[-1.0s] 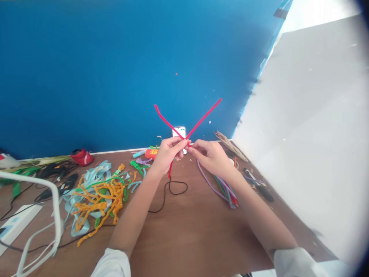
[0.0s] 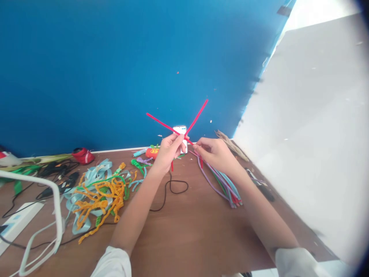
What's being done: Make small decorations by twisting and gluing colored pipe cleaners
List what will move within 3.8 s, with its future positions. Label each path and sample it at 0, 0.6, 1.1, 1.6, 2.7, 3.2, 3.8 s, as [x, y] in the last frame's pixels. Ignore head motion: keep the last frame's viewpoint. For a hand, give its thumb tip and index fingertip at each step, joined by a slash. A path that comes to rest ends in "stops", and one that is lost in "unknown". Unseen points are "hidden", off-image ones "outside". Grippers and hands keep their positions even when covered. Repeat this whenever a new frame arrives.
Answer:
left hand: [185, 134]/[187, 142] [186, 134]/[187, 139] [185, 134]/[181, 144] [182, 133]/[180, 145] [181, 133]/[180, 144] [182, 133]/[182, 141] [183, 134]/[182, 139]

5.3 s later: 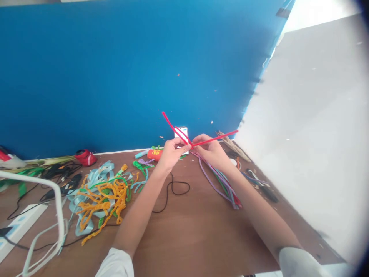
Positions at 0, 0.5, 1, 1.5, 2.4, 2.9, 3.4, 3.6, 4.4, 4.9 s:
left hand: [193, 146]/[190, 146] [186, 141]/[183, 143] [189, 142]/[187, 145] [191, 145]/[189, 147] stops
right hand: [195, 147]/[193, 144] [192, 145]/[193, 147] [191, 142]/[189, 146] [192, 144]/[187, 149] [191, 147]/[190, 148] [189, 146]/[188, 149] [191, 146]/[186, 148] [192, 147]/[186, 150] stops

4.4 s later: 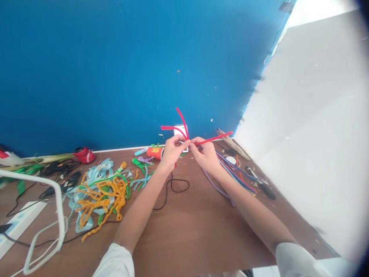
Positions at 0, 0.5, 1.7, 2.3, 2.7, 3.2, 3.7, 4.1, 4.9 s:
crossed red pipe cleaners: [189, 140] [189, 141] [195, 141] [195, 140] [197, 141] [196, 141] [199, 136] [193, 138] [184, 140]
left hand: [192, 141]/[187, 144] [193, 142]/[187, 146] [192, 146]/[199, 142] [192, 145]/[197, 143] [194, 146]/[198, 143] [194, 147]/[197, 144] [188, 145]/[191, 145] [191, 138]/[192, 146] [183, 137]/[181, 145]
right hand: [191, 144]/[188, 148] [191, 146]/[188, 148] [192, 144]/[194, 145] [195, 143]/[197, 147] [198, 142]/[197, 147] [197, 143]/[195, 146] [200, 135]/[197, 138] [195, 139]/[191, 142] [189, 149]/[182, 140]

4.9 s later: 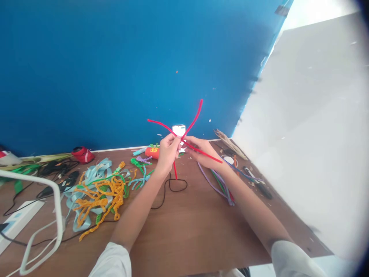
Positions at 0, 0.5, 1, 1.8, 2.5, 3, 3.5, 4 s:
crossed red pipe cleaners: [182, 139] [191, 144] [194, 145] [190, 139] [187, 140] [185, 145] [187, 146] [190, 143]
left hand: [181, 136]/[179, 145] [192, 144]/[188, 152] [192, 146]/[190, 153] [190, 141]/[192, 142] [187, 140]/[185, 146] [185, 142]/[180, 148] [188, 143]/[186, 149] [191, 144]/[189, 151]
right hand: [187, 148]/[180, 139] [191, 143]/[191, 145] [193, 135]/[195, 142] [193, 136]/[193, 140] [189, 140]/[192, 151] [192, 148]/[187, 145] [191, 148]/[185, 149] [192, 144]/[192, 148]

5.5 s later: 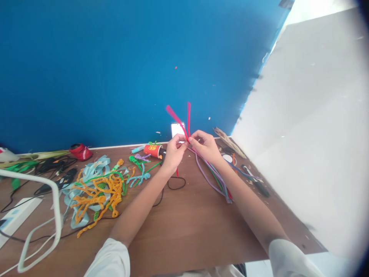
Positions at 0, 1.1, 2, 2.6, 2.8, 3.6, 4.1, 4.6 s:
left hand: [190, 141]/[188, 141] [185, 143]/[189, 149] [193, 140]/[191, 142] [192, 145]/[192, 145] [192, 145]/[191, 144] [191, 139]/[190, 142] [189, 142]/[189, 145] [190, 145]/[191, 148]

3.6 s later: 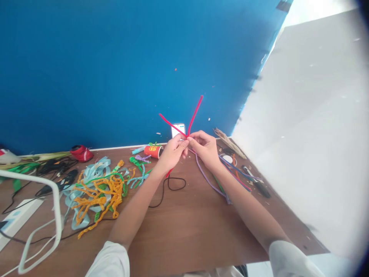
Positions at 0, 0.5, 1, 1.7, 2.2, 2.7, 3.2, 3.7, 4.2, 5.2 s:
crossed red pipe cleaners: [187, 137] [187, 138] [192, 141] [194, 143] [188, 138] [184, 134] [191, 137] [200, 136] [206, 130] [185, 142]
left hand: [191, 140]/[190, 143] [189, 142]/[189, 146] [190, 146]/[191, 149] [191, 149]/[190, 155] [185, 141]/[187, 143] [185, 140]/[187, 136] [193, 148]/[195, 141] [186, 162]/[196, 143] [181, 140]/[181, 137] [183, 152]/[191, 144]
right hand: [188, 139]/[188, 140] [190, 138]/[189, 141] [194, 135]/[196, 141] [197, 131]/[202, 141] [194, 133]/[194, 143] [189, 146]/[187, 143] [193, 137]/[193, 136] [202, 132]/[206, 136] [206, 128]/[212, 131] [187, 153]/[179, 149]

